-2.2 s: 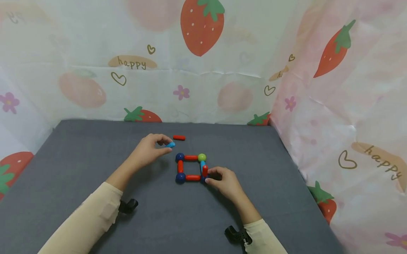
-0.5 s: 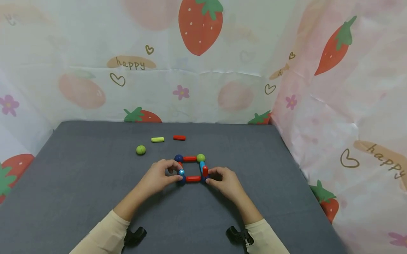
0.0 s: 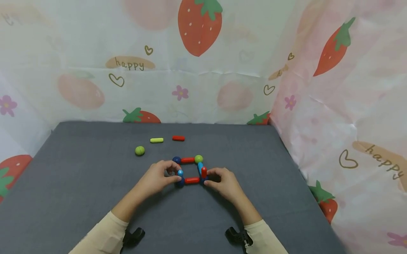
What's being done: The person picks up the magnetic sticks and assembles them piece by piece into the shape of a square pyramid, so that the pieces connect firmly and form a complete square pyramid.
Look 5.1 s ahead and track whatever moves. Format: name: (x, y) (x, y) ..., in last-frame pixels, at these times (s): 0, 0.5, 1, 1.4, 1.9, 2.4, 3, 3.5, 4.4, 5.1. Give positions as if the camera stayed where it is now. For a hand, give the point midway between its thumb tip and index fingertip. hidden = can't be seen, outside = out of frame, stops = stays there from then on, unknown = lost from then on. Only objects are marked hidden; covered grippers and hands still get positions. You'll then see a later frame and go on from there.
blue magnetic stick: (181, 174) (181, 174) (180, 175) (181, 174) (182, 177) (192, 177) (200, 173) (204, 169) stops
red magnetic stick: (204, 172) (204, 172) (204, 172) (204, 172) (204, 169) (201, 160) (199, 154) (201, 151) stops
left hand: (181, 172) (180, 172) (176, 158) (177, 158) (173, 161) (169, 172) (174, 178) (178, 175) (178, 175) (175, 167)
right hand: (202, 175) (202, 174) (203, 174) (203, 174) (202, 171) (200, 161) (201, 157) (203, 168) (201, 172) (201, 172)

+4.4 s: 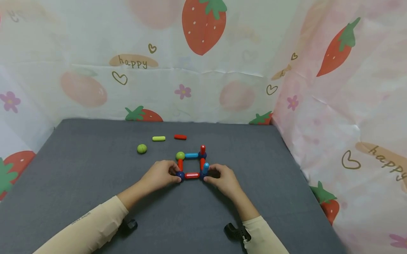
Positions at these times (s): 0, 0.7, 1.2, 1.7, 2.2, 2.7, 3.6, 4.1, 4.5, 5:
yellow-green magnetic stick: (159, 138) (159, 138) (159, 138) (159, 138) (159, 138) (161, 138) (161, 133) (168, 135) (171, 142) (175, 152)
left hand: (179, 173) (177, 165) (171, 142) (166, 132) (164, 133) (164, 136) (165, 133) (171, 136) (173, 143) (176, 152)

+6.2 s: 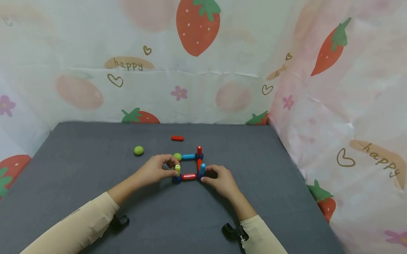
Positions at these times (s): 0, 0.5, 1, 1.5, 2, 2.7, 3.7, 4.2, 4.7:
blue magnetic stick: (203, 168) (203, 168) (203, 168) (203, 168) (203, 168) (203, 162) (201, 153) stops
yellow-green magnetic stick: (177, 169) (177, 170) (177, 170) (177, 171) (178, 174) (188, 179) (200, 174) (203, 172) (204, 172)
red magnetic stick: (199, 150) (199, 150) (199, 150) (199, 150) (196, 150) (186, 150) (180, 151) stops
left hand: (178, 168) (176, 164) (177, 151) (179, 154) (176, 157) (171, 168) (175, 174) (178, 175) (179, 175)
right hand: (200, 171) (200, 172) (200, 171) (201, 171) (201, 171) (202, 165) (201, 158) (204, 168) (202, 175)

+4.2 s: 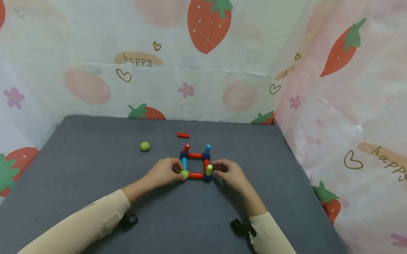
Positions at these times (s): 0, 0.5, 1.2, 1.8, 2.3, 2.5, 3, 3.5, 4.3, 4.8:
left hand: (184, 172) (185, 172) (185, 172) (183, 171) (180, 142) (181, 135) (183, 133) (184, 134) (183, 130) (182, 131)

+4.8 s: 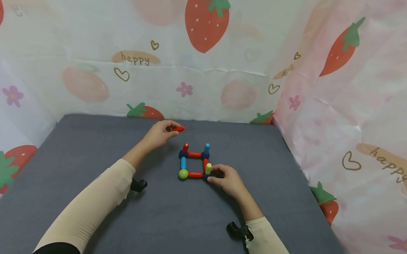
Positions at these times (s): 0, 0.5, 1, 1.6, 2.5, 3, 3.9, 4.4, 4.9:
yellow-green magnetic stick: (209, 169) (209, 169) (209, 169) (209, 169) (209, 169) (204, 171) (193, 170) stops
red magnetic stick: (179, 129) (179, 143) (178, 160) (182, 167) (182, 169) stops
left hand: (179, 130) (179, 144) (179, 160) (182, 166) (183, 168) (181, 170) stops
right hand: (206, 171) (206, 171) (205, 172) (205, 172) (204, 172) (201, 170) (191, 169) stops

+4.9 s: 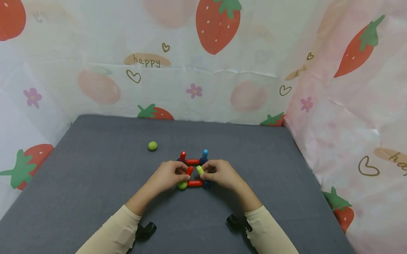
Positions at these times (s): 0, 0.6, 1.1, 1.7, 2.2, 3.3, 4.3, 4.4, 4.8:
blue magnetic stick: (205, 154) (205, 154) (205, 154) (205, 154) (205, 154) (205, 156) (201, 163) stops
red magnetic stick: (183, 156) (183, 156) (183, 156) (183, 156) (183, 156) (184, 156) (188, 161) stops
left hand: (189, 172) (190, 171) (190, 172) (189, 169) (180, 160) (187, 156) (189, 161) stops
right hand: (198, 171) (198, 171) (199, 170) (200, 166) (207, 155) (201, 154) (199, 159) stops

